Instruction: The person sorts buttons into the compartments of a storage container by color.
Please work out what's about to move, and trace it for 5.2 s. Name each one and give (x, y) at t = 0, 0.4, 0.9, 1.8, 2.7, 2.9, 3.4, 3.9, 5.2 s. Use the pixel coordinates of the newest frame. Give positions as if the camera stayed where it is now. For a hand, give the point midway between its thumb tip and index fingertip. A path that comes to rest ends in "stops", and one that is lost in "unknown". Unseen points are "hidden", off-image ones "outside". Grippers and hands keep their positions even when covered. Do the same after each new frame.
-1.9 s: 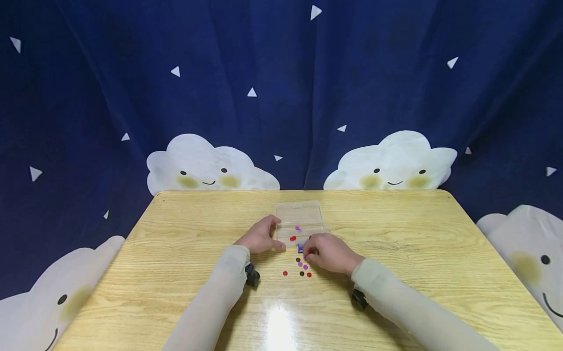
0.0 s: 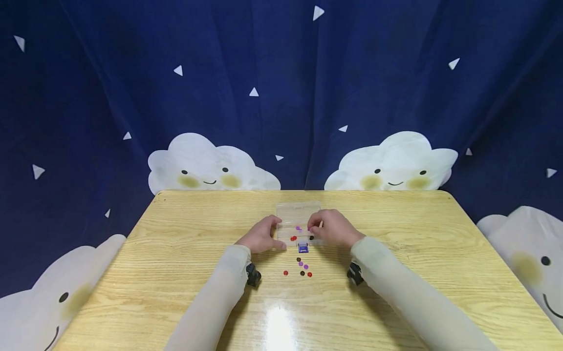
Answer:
right hand: (313, 229) (310, 227) (311, 224) (308, 225) (308, 226) (307, 226) (311, 224) (313, 229) (309, 255)

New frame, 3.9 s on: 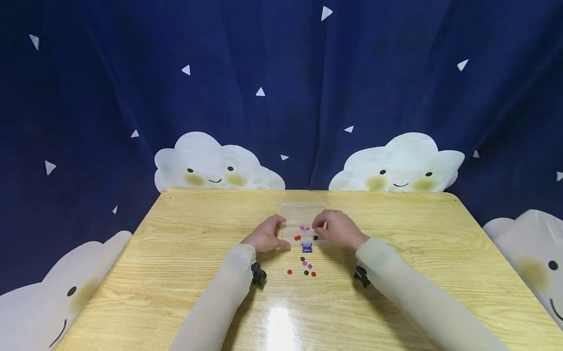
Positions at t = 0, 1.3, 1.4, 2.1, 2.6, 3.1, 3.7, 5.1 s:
right hand: (317, 229) (313, 255) (314, 257) (316, 270) (315, 271) (315, 272) (318, 273) (317, 265)

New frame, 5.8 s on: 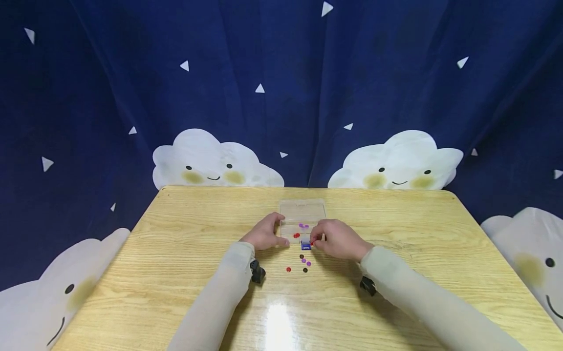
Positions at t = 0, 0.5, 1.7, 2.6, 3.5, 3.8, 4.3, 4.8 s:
red button: (311, 244) (306, 234) (297, 232) stops
right hand: (315, 244) (310, 235) (301, 232) (298, 234) (299, 231) (304, 230) (307, 236) (310, 248)

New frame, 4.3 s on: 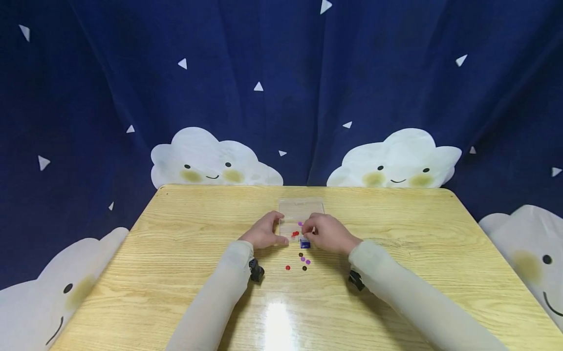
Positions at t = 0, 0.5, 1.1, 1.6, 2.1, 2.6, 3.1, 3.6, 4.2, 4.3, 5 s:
purple button: (308, 262) (308, 262) (308, 262) (308, 262) (308, 262) (308, 262) (308, 261) (308, 261) (312, 250) (312, 249) (313, 235)
right hand: (306, 235) (309, 247) (307, 255) (309, 261) (309, 262) (310, 262) (313, 263) (312, 262) (313, 251) (314, 249) (315, 233)

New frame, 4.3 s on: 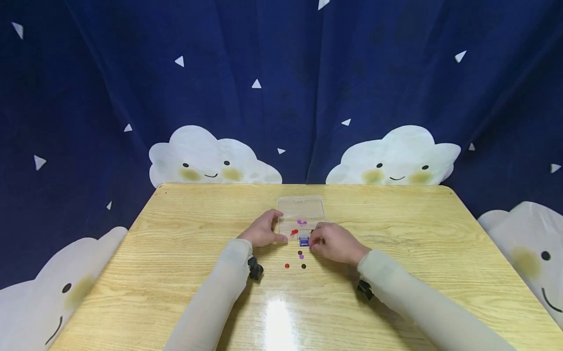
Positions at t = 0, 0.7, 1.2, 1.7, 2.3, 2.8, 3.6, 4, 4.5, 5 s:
purple button: (311, 247) (312, 233) (310, 224) (311, 218) (311, 217) (308, 220) stops
right hand: (313, 247) (314, 232) (313, 224) (315, 218) (315, 217) (311, 218) (310, 220) (312, 220) (314, 221) (314, 238)

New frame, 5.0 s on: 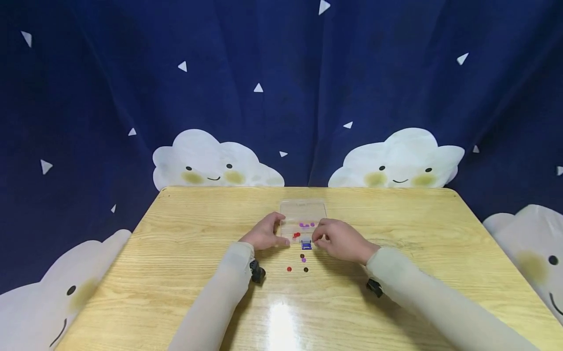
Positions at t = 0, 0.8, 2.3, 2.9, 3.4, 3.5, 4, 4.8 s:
black button: (306, 270) (306, 270) (306, 270) (306, 269) (306, 269) (308, 266) (309, 261) (315, 255)
right hand: (316, 241) (310, 265) (309, 269) (308, 269) (309, 268) (310, 266) (311, 261) (318, 253)

